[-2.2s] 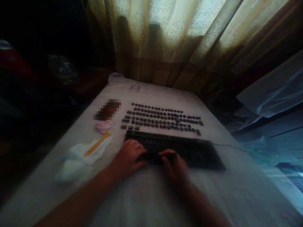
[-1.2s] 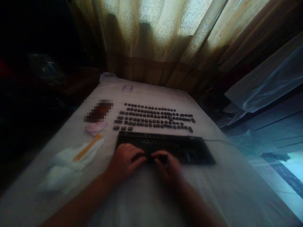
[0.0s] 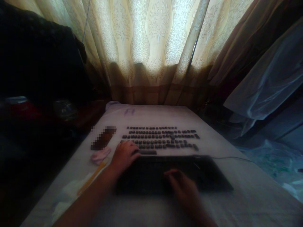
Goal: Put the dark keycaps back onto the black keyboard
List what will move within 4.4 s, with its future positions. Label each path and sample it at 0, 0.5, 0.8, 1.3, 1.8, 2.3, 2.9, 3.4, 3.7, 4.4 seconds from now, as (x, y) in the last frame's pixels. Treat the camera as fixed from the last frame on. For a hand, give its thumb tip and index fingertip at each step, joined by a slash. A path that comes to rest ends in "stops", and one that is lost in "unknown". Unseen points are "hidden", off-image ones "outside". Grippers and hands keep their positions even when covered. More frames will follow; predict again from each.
small black-handled prying tool: (175, 175) (182, 172) (190, 170) (191, 170) (190, 170) (184, 178) (181, 184) (181, 173) (180, 195) (187, 189)
left hand: (138, 154)/(138, 151) (138, 153)/(138, 152) (132, 148)/(134, 147) (133, 153)/(136, 150) (137, 153)/(138, 152) (123, 162)/(121, 159) (118, 174)/(118, 173) (116, 180)/(117, 179) (116, 180)/(117, 178) (116, 179)/(116, 177)
right hand: (170, 175)/(166, 175) (176, 173)/(175, 171) (182, 170)/(183, 167) (183, 169)/(185, 163) (182, 169)/(184, 165) (177, 182)/(177, 178) (177, 190)/(174, 185) (175, 193)/(171, 189) (176, 196)/(172, 192) (181, 189)/(181, 186)

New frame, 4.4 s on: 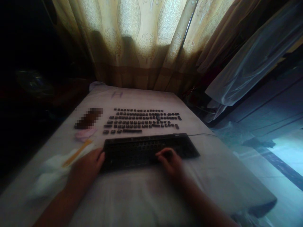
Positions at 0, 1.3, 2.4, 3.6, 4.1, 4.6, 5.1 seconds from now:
small dark keycap: hidden (148, 160) (143, 150) (145, 131) stops
small black-handled prying tool: (165, 156) (158, 162) (149, 154) hidden hidden hidden (170, 149)
left hand: (102, 154)/(103, 153) (146, 161)/(147, 160) (144, 157)/(143, 154) (121, 144)/(123, 146) (121, 145)/(123, 145) (118, 141)/(118, 140) (126, 144)/(127, 137)
right hand: (160, 157)/(161, 154) (152, 162)/(150, 159) (147, 158)/(144, 152) (146, 132)/(146, 130) (148, 128)/(148, 128) (164, 141)/(162, 150) (162, 147)/(162, 152)

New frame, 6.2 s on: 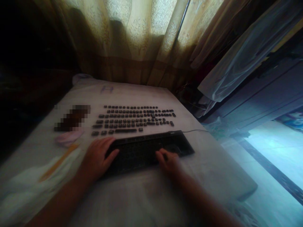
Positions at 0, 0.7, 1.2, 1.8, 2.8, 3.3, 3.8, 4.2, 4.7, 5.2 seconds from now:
small dark keycap: hidden hidden hidden (140, 166) (148, 138) (146, 130) stops
small black-handled prying tool: (164, 156) (166, 155) (172, 155) (155, 173) hidden hidden hidden hidden hidden (173, 148)
left hand: (117, 150)/(115, 140) (116, 149)/(115, 140) (122, 152)/(120, 144) (140, 167)/(136, 178) (133, 163)/(135, 164) (130, 162)/(133, 165) (130, 163)/(133, 166) (130, 163)/(133, 165) (130, 166)/(133, 164) (133, 172)/(135, 157)
right hand: (157, 153)/(157, 161) (159, 150)/(159, 159) (164, 148)/(160, 159) (145, 167)/(144, 173) (147, 142)/(146, 144) (148, 128)/(147, 129) (148, 132)/(146, 129) (149, 126)/(149, 126) (174, 136)/(169, 145) (167, 145)/(165, 152)

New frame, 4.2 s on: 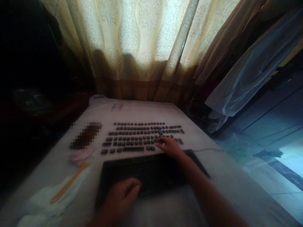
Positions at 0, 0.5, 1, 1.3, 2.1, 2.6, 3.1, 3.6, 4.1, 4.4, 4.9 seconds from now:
small black-handled prying tool: hidden hidden (184, 171) (184, 174) (177, 179) (181, 176) (181, 179) (183, 176) (176, 178) (173, 182) (162, 197)
left hand: (138, 188)/(141, 190) (138, 192)/(141, 189) (141, 198)/(143, 180) (140, 197)/(144, 181) (140, 196)/(144, 181) (140, 196)/(144, 181) (139, 196)/(144, 181) (139, 196)/(144, 181) (139, 195)/(144, 181) (148, 197)/(146, 187) (144, 188)/(143, 192)
right hand: (157, 145)/(157, 145) (185, 157)/(180, 167) (177, 168)/(176, 176) (176, 170)/(175, 177) (172, 175)/(170, 181) (175, 171)/(172, 178) (174, 175)/(171, 182) (177, 170)/(174, 182) (165, 176)/(162, 176) (162, 179)/(159, 184) (152, 190)/(147, 191)

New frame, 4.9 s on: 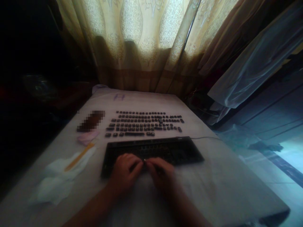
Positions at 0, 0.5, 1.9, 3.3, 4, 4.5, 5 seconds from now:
black keyboard: (151, 154) (151, 154) (151, 154) (151, 154) (145, 154) (139, 157) (138, 157)
small dark keycap: (144, 161) hidden (160, 132) (157, 134) stops
small black-handled prying tool: (158, 169) hidden hidden hidden (181, 150) (170, 156) (165, 155)
left hand: (143, 162)/(142, 166) (138, 162)/(138, 165) (136, 161)/(137, 166) (138, 164)/(139, 164) (129, 170)/(132, 154) (126, 173)/(126, 152) (144, 175)/(143, 153)
right hand: (150, 163)/(145, 164) (167, 157)/(161, 155) (162, 133)/(160, 132) (158, 163)/(156, 162) (177, 153)/(177, 149) (167, 160)/(166, 156) (164, 161)/(163, 158)

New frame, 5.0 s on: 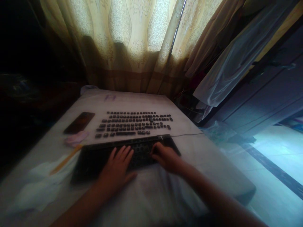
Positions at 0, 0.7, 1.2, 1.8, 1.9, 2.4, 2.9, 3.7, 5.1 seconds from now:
small dark keycap: hidden hidden hidden (139, 159) (137, 159) (128, 155) (120, 152) (124, 152) (153, 131)
small black-handled prying tool: (155, 151) (155, 156) (160, 155) (151, 158) (148, 159) (136, 163) (124, 168) stops
left hand: (135, 173)/(134, 152) (135, 171)/(133, 152) (134, 170)/(133, 152) (135, 165)/(135, 158) (134, 162)/(134, 159) (127, 157)/(127, 159) (118, 152)/(118, 154) (121, 153)/(120, 154) (118, 152)/(118, 153)
right hand: (154, 157)/(152, 154) (154, 160)/(151, 156) (155, 157)/(157, 153) (146, 160)/(146, 156) (143, 161)/(142, 158) (134, 162)/(128, 160) (142, 157)/(137, 159) (130, 153)/(126, 152) (155, 133)/(152, 132)

